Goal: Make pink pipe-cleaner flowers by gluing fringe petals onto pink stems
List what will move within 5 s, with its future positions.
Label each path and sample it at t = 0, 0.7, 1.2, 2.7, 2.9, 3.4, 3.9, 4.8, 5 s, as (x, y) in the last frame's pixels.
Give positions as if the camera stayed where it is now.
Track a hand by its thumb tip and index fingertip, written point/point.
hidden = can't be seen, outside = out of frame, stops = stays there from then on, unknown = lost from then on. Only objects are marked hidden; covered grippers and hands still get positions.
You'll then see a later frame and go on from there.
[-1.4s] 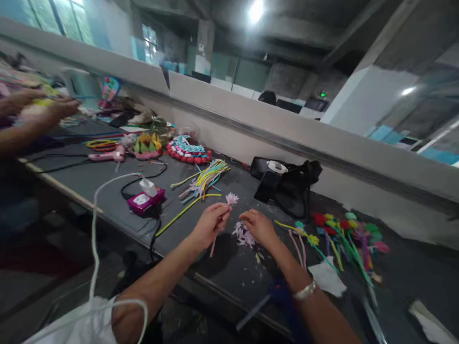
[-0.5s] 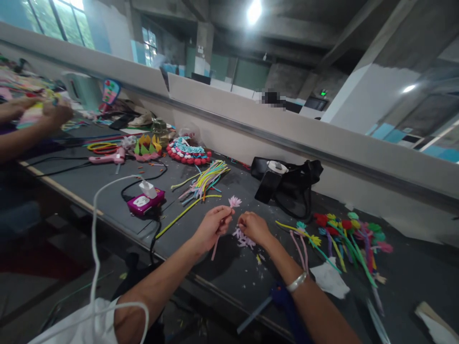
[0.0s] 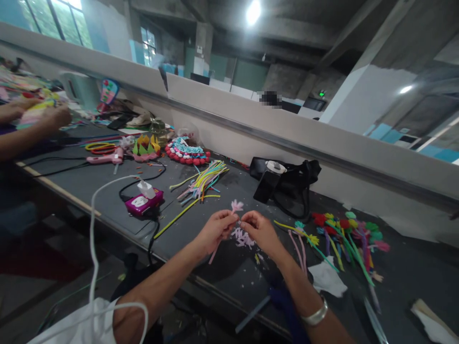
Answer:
pink pipe-cleaner flower with stem: (232, 213) (231, 213) (242, 232) (259, 212) (258, 200) (263, 213) (267, 213) (338, 159) (377, 152)
small pink fringe petal: (240, 223) (250, 226) (252, 241) (298, 219) (296, 202) (309, 202) (335, 201) (369, 158) (404, 154)
left hand: (240, 216)/(236, 223) (246, 220)/(238, 227) (256, 244)/(248, 250) (261, 213)/(259, 224) (262, 200)/(261, 210) (273, 212)/(267, 233) (276, 213)/(267, 237) (361, 150)/(334, 200) (425, 142)/(382, 201)
right hand: (240, 223)/(242, 223) (253, 223)/(251, 224) (255, 241)/(253, 242) (304, 214)/(298, 222) (302, 199)/(298, 208) (343, 192)/(339, 207) (346, 192)/(334, 208) (402, 145)/(360, 177) (449, 143)/(394, 172)

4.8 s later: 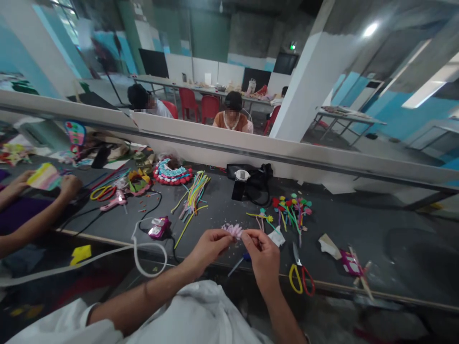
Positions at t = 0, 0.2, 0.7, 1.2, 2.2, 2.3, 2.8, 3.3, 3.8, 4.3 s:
pink pipe-cleaner flower with stem: (235, 233) (244, 230) (247, 231) (247, 229) (246, 231) (246, 232) (241, 242) (219, 256) (239, 262) (252, 250)
small pink fringe petal: (241, 233) (249, 231) (252, 231) hidden hidden hidden hidden hidden hidden hidden
left hand: (236, 236)/(236, 243) (246, 234)/(246, 242) (248, 235)/(240, 249) (246, 233)/(239, 246) (246, 237)/(242, 250) (246, 238)/(243, 251) (241, 247)/(240, 253) (218, 260)/(219, 267) (238, 263)/(239, 274) (252, 252)/(253, 261)
right hand: (243, 234)/(241, 236) (253, 232)/(249, 233) (257, 234)/(253, 234) (253, 231)/(250, 232) (252, 232)/(251, 235) (252, 234)/(251, 236) (252, 244)/(254, 243) (352, 294)/(328, 275) (248, 289)/(244, 282) (273, 257)/(267, 250)

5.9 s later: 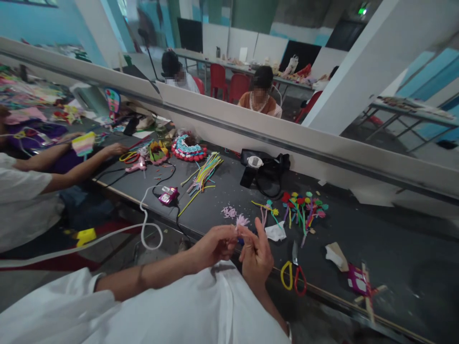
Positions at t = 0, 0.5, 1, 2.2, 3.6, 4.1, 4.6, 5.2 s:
left hand: (239, 233)/(237, 239) (246, 234)/(239, 238) (246, 227)/(244, 232) (242, 232)/(243, 241) (242, 233)/(243, 243) (241, 227)/(240, 236) (244, 228)/(243, 237) (232, 223)/(230, 235)

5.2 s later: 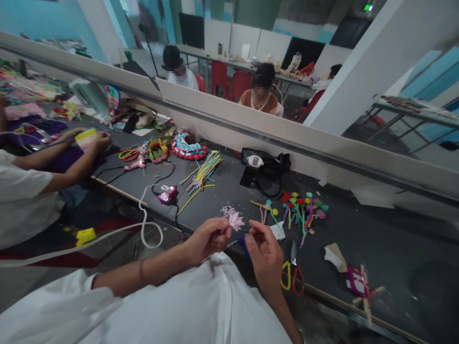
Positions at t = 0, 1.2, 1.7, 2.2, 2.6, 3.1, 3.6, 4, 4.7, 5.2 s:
pink pipe-cleaner flower with stem: (232, 223) (234, 219) (232, 221) (227, 219) (231, 223) (233, 225) (231, 221) (232, 225) (231, 212) (215, 194)
left hand: (230, 225)/(228, 236) (236, 222)/(231, 228) (232, 221)/(222, 228) (227, 220)/(221, 228) (232, 226)/(224, 232) (233, 231)/(227, 237) (230, 222)/(228, 228) (230, 226)/(228, 227) (233, 213)/(232, 221) (218, 196)/(220, 205)
right hand: (249, 237)/(251, 224) (253, 283)/(240, 272) unknown

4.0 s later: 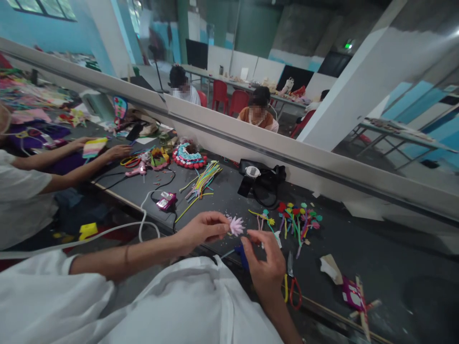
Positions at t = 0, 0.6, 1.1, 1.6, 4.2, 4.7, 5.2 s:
pink pipe-cleaner flower with stem: (234, 227) (233, 216) (218, 199) (228, 202) (225, 193) (218, 188) (220, 188)
left hand: (232, 228)/(229, 230) (234, 217)/(233, 225) (221, 201)/(223, 209) (229, 204)/(229, 212) (227, 196)/(225, 198) (218, 190)/(220, 196) (221, 192)/(222, 196)
right hand: (247, 240)/(247, 234) (222, 237)/(225, 220) (248, 247)/(244, 256) unknown

